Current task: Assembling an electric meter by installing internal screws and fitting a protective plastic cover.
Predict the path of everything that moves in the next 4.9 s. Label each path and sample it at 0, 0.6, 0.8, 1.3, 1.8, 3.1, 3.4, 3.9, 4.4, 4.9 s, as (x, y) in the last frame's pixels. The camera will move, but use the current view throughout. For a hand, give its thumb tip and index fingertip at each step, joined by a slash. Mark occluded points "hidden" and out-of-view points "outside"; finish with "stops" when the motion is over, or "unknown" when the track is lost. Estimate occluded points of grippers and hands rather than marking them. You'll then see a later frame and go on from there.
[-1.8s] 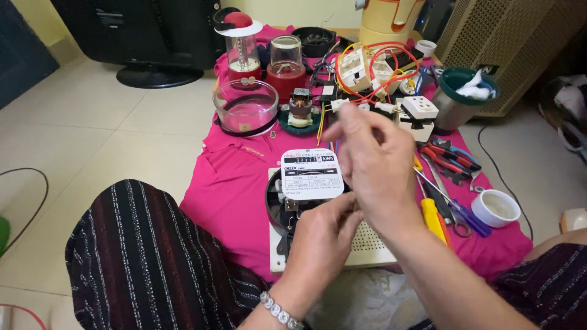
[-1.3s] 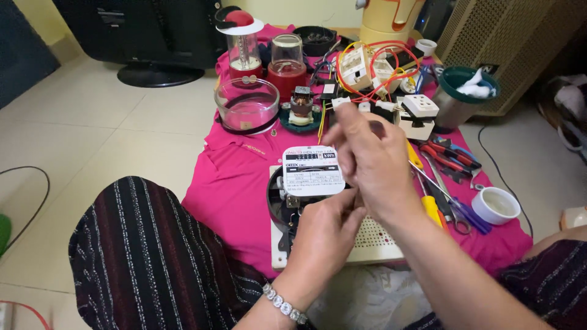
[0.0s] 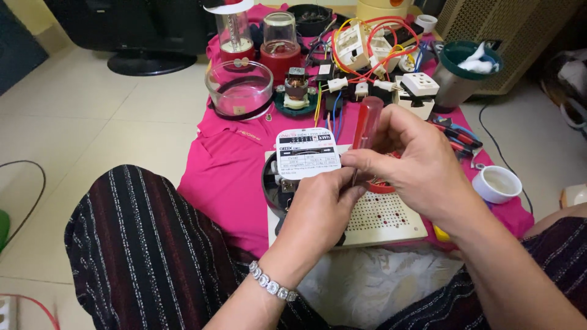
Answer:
left hand: (358, 192)/(361, 187) (358, 203)/(363, 202) (359, 204)/(364, 203) (340, 129)/(353, 107) (372, 143)/(357, 116) (377, 151)/(367, 112) (378, 154)/(366, 121) (376, 155)/(370, 125) (376, 157)/(365, 127) (371, 154)/(357, 118)
right hand: (351, 160)/(362, 148) (355, 177)/(342, 137) (358, 177)/(343, 153) (356, 168)/(355, 137) (374, 169)/(357, 159) (367, 171)/(355, 157) (372, 170)/(362, 165) (366, 170)/(352, 157) (366, 174)/(348, 151) (365, 172)/(358, 164)

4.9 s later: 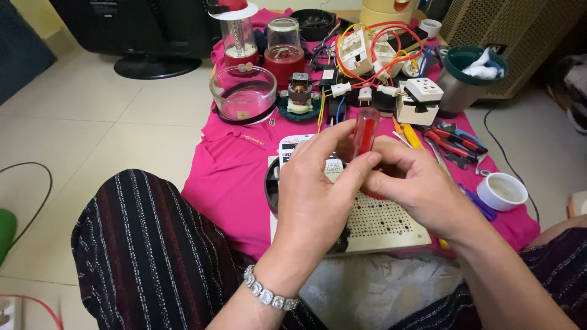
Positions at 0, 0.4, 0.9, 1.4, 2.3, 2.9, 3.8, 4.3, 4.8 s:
red-handled screwdriver: (364, 139) (369, 140) (361, 142) (386, 127) (433, 178) (424, 190) stops
red dish of screws: (374, 192) (374, 192) (374, 192) (374, 192) (374, 192) (374, 192) (365, 75) (353, 71) (353, 58)
left hand: (369, 162)/(355, 126) (366, 163)/(363, 123) (370, 163)/(360, 131) (316, 135)/(308, 110) (264, 166)/(271, 175) (271, 173)/(273, 164) (278, 144)/(280, 152) (260, 108)/(221, 84) (265, 116)/(246, 102)
right hand: (364, 179)/(358, 171) (362, 175)/(360, 165) (361, 177)/(348, 154) (374, 158)/(360, 140) (444, 190)/(418, 181) (432, 160)/(422, 160) (411, 115)/(412, 116) (392, 120)/(395, 116) (379, 126)/(376, 122)

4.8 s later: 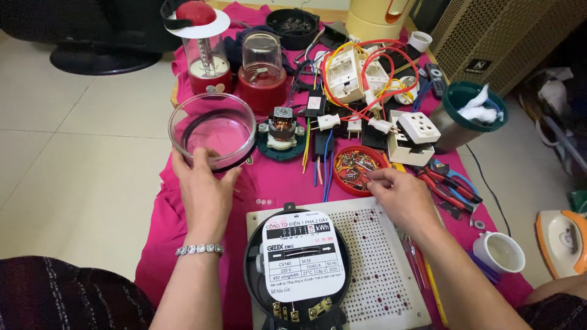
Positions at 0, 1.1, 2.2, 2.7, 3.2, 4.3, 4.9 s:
clear round meter cover: (213, 130) (208, 137) (287, 120) (321, 119) (291, 98) (216, 90) (207, 105)
black ring: (218, 140) (218, 140) (307, 138) (324, 134) (334, 161) (338, 186) (337, 187)
left hand: (240, 172)/(216, 157) (230, 165)/(206, 165) (270, 169)/(253, 166) (303, 184)/(283, 165) (259, 151)/(240, 146) (171, 183)/(204, 140) (178, 205)/(209, 153)
right hand: (372, 189)/(368, 180) (350, 191)/(345, 184) (354, 104)/(302, 119) (374, 114)/(316, 105) (363, 104)/(331, 115) (389, 180)/(384, 174) (453, 223)/(443, 217)

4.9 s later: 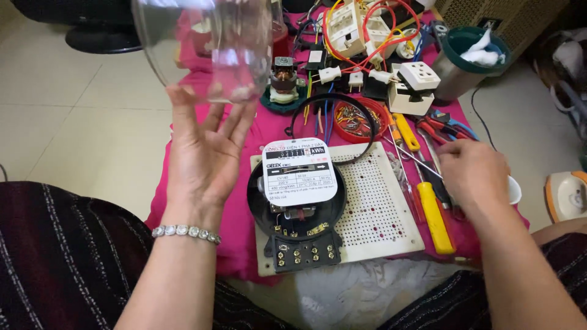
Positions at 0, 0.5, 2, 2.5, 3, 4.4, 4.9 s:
clear round meter cover: (205, 44) (231, 53) (450, 161) (437, 174) (411, 193) (451, 157) (440, 180)
small gray wipe: hidden (401, 168) (449, 105) (427, 119) (405, 147) (474, 93) (428, 123)
left hand: (173, 95)/(206, 78) (185, 98)/(212, 66) (432, 162)/(442, 192) (401, 161)/(423, 207) (384, 169)/(407, 207) (418, 93)/(456, 129) (390, 95)/(447, 133)
right hand: (450, 158)/(441, 155) (405, 166)/(402, 164) (478, 114)/(466, 92) (444, 128)/(434, 110) (419, 156)/(408, 143) (501, 91)/(480, 82) (451, 132)/(437, 112)

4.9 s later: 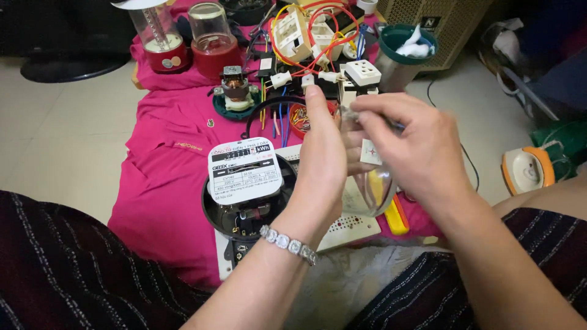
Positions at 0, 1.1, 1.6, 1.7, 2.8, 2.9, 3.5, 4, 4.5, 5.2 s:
clear round meter cover: (369, 165) (378, 166) (379, 163) (386, 164) (394, 132) (384, 120) (376, 105) (358, 117) (342, 114) (352, 149)
small gray wipe: (349, 114) (388, 108) (391, 110) (398, 107) hidden hidden hidden (425, 115) (348, 123) (338, 143)
left hand: (310, 91)/(372, 122) (333, 98)/(385, 139) (347, 96)/(383, 142) (354, 99)/(386, 142) (285, 81)/(314, 113) (284, 84)/(292, 113) (300, 99)/(321, 82) (297, 125)/(314, 108) (309, 101)/(338, 105) (293, 103)/(363, 132)
right hand: (369, 120)/(355, 103) (404, 113)/(397, 107) (410, 117)/(403, 103) (414, 114)/(408, 103) (450, 81)/(402, 77) (427, 73)/(416, 79) (427, 100)/(415, 91) (415, 146)/(428, 110) (362, 150)/(350, 131) (355, 168)/(342, 153)

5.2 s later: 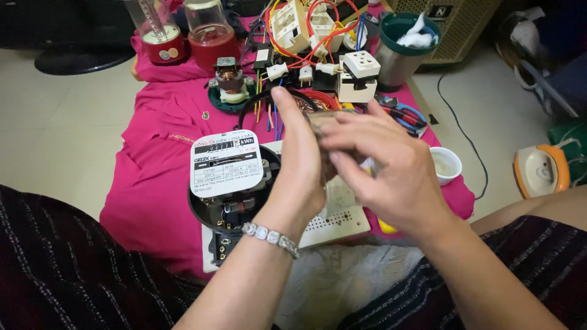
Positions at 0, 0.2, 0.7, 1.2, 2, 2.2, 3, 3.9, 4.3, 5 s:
clear round meter cover: (335, 142) (348, 168) (325, 115) (320, 119) (333, 126) (328, 125) (323, 114) (342, 131) (342, 131) (339, 128)
small gray wipe: (318, 135) (322, 114) (331, 130) (323, 129) (384, 99) (357, 102) (375, 130) (400, 85) hidden hidden
left hand: (273, 94)/(348, 124) (291, 93)/(365, 121) (278, 93)/(308, 91) (297, 125)/(320, 108) (274, 137)/(290, 120) (284, 142)/(291, 129) (284, 142)/(280, 139) (297, 144)/(298, 145) (289, 136)/(298, 140) (289, 101)/(308, 126)
right hand: (336, 161)/(322, 146) (342, 139)/(331, 121) (339, 153)/(339, 125) (336, 126)/(334, 108) (394, 105)/(390, 98) (361, 114)/(363, 97) (388, 127)/(384, 122) (402, 97)/(400, 84) (389, 108)/(384, 86) (400, 97)/(386, 95)

